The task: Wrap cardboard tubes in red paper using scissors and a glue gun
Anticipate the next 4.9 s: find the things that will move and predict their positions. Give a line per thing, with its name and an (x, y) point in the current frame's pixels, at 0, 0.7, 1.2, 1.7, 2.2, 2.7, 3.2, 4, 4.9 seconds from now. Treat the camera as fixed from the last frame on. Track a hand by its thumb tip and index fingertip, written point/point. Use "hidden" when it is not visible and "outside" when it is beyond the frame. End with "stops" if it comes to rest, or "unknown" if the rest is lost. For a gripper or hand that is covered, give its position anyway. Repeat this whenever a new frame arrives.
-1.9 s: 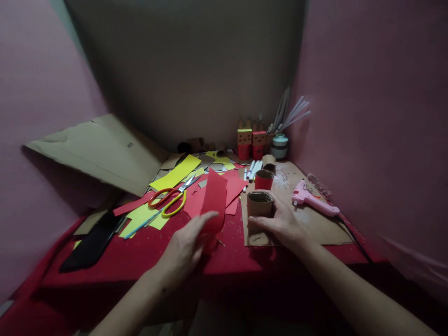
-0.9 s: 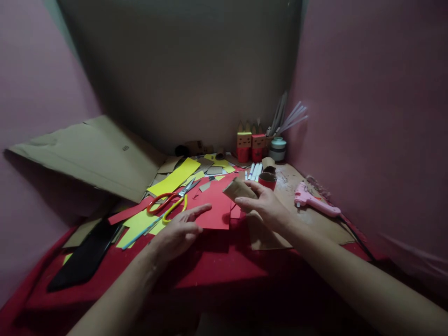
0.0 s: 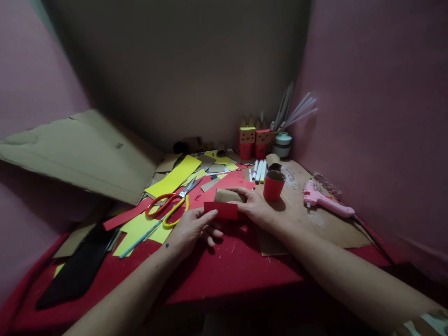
red paper strip: (221, 211) (224, 209) (225, 203) (222, 201) (223, 201) (222, 205) (221, 208) (225, 206) (223, 211)
brown cardboard tube: (227, 197) (228, 196) (227, 190) (222, 185) (223, 187) (225, 187) (222, 187) (226, 197) (223, 197)
left hand: (221, 210)/(222, 215) (223, 208)/(215, 215) (225, 199)/(224, 196) (220, 197)/(219, 195) (221, 197)/(221, 193) (221, 198)/(222, 193) (217, 200)/(221, 194) (223, 203)/(230, 198) (222, 212)/(231, 196)
right hand: (229, 205)/(224, 191) (228, 210)/(223, 190) (229, 202)/(228, 180) (232, 195)/(226, 191) (231, 199)/(226, 193) (231, 196)/(226, 191) (230, 195)/(226, 189) (230, 206)/(226, 202) (230, 203)/(227, 202)

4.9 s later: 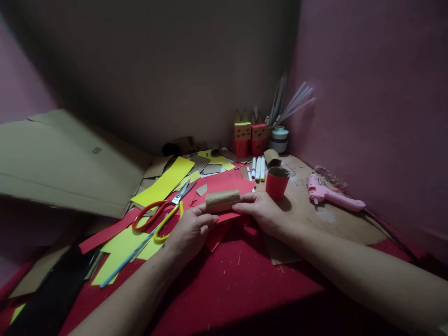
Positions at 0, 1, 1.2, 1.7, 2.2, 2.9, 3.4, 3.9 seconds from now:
pink glue gun: (330, 195) (330, 195) (330, 195) (330, 195) (330, 195) (318, 187) (296, 197) (256, 214)
left hand: (223, 219)/(232, 199) (228, 208)/(233, 200) (225, 209)/(230, 201) (231, 210)/(236, 202) (229, 212)/(231, 202) (228, 213)/(228, 203) (226, 210)/(228, 201) (225, 211)/(231, 199)
right hand: (232, 207)/(227, 206) (234, 200)/(227, 198) (232, 201)/(223, 199) (228, 201)/(221, 198) (227, 198)/(220, 200) (332, 196)/(318, 176) unknown

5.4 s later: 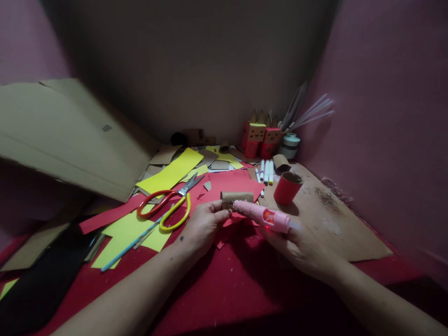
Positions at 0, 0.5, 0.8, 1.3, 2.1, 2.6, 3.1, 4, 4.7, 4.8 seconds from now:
red paper strip: (236, 217) (235, 216) (235, 217) (237, 216) (238, 216) (237, 215) (236, 211) (239, 212) (245, 205) (245, 205)
brown cardboard tube: (237, 199) (236, 199) (236, 199) (236, 199) (236, 200) (236, 199) (235, 196) (239, 197) (245, 194) (246, 194)
pink glue gun: (265, 217) (274, 214) (279, 215) (288, 214) (295, 215) (307, 218) (342, 206) (374, 217) stops
red-wrapped cardboard tube: (287, 189) (287, 189) (287, 189) (287, 189) (287, 189) (287, 189) (291, 183) (298, 180) stops
left hand: (237, 211)/(245, 201) (237, 210)/(244, 202) (235, 211)/(241, 200) (237, 211)/(241, 197) (238, 209)/(242, 195) (237, 209)/(241, 195) (237, 206)/(239, 194) (239, 209)/(243, 196) (236, 205)/(247, 195) (241, 212)/(248, 198)
right hand: (262, 228)/(244, 201) (268, 226)/(253, 199) (274, 224)/(257, 201) (281, 225)/(263, 202) (285, 225)/(268, 203) (295, 226)/(276, 202) (334, 218)/(319, 198) (308, 212)/(296, 202) (253, 206)/(250, 203) (254, 207)/(251, 204)

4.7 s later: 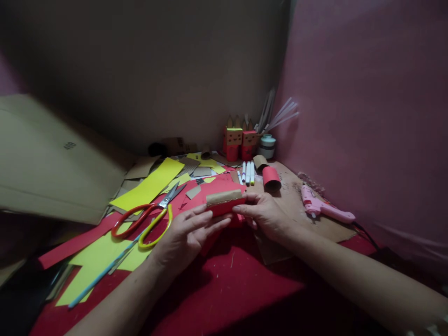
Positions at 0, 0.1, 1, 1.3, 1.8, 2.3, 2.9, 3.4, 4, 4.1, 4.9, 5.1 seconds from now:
red paper strip: (224, 210) (225, 209) (222, 209) (222, 209) (219, 206) (215, 217) (212, 220) (214, 219) (212, 218) (211, 218) (213, 213) (215, 210)
brown cardboard tube: (224, 199) (224, 199) (221, 198) (221, 198) (217, 196) (213, 192) (209, 194) (213, 194) (212, 192) (212, 192) (211, 192) (216, 190)
left hand: (214, 211)/(226, 200) (219, 218)/(227, 202) (219, 210)/(226, 202) (217, 208)/(226, 202) (216, 206)/(224, 200) (217, 204)/(218, 192) (214, 203)/(218, 193) (215, 205)/(219, 193) (212, 203)/(217, 192) (212, 203)/(217, 193) (211, 202)/(213, 193) (217, 209)/(217, 197)
right hand: (233, 209)/(230, 206) (234, 210)/(231, 208) (232, 207)/(233, 214) (231, 209)/(232, 213) (228, 207)/(224, 206) (220, 198)/(218, 196) (219, 202)/(215, 196) (218, 205)/(212, 197) (223, 201)/(214, 196) (223, 201)/(213, 194) (223, 205)/(215, 198) (224, 203)/(216, 196)

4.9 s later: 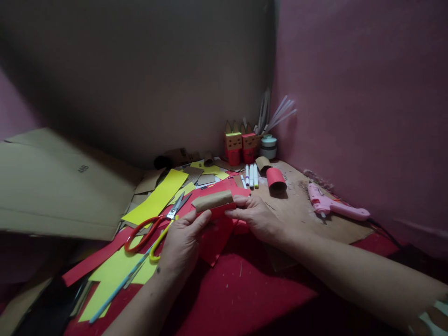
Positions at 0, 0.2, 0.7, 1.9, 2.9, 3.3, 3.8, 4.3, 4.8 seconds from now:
red paper strip: (216, 222) (218, 218) (211, 212) (211, 208) (214, 208) (212, 212) (211, 207) (206, 207) (207, 209)
left hand: (214, 211)/(216, 200) (221, 217)/(220, 205) (211, 214)/(213, 207) (203, 213)/(203, 208) (212, 215)/(208, 211) (209, 213)/(210, 212) (208, 211)/(212, 208) (204, 210)/(206, 210) (203, 210)/(203, 207)
right hand: (225, 213)/(217, 206) (226, 211)/(218, 204) (221, 214)/(213, 212) (226, 213)/(218, 218) (223, 213)/(224, 223) (224, 213)/(219, 219) (219, 205)/(220, 202) (215, 210)/(223, 211) (216, 207)/(226, 214)

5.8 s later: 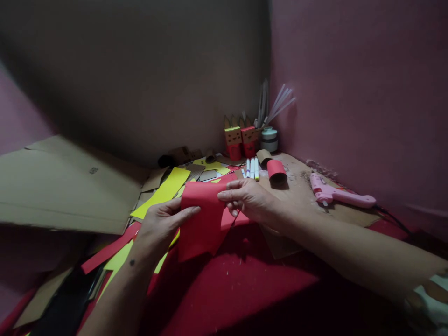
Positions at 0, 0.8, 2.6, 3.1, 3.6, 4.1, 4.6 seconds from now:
red paper strip: (202, 215) (201, 212) (188, 183) (178, 186) (202, 207) (213, 221) (216, 224)
brown cardboard tube: hidden hidden (204, 201) (202, 213) hidden hidden hidden
left hand: (202, 208)/(202, 200) (202, 205)/(199, 194) (185, 192)/(199, 193) (195, 196)/(202, 199) (206, 217)/(210, 201) (212, 231)/(222, 204) (209, 226)/(224, 201)
right hand: (217, 198)/(224, 198) (221, 188)/(223, 195) (220, 202)/(218, 203) (217, 210)/(212, 209) (220, 208)/(220, 210) (220, 209)/(222, 210) (221, 206)/(222, 205)

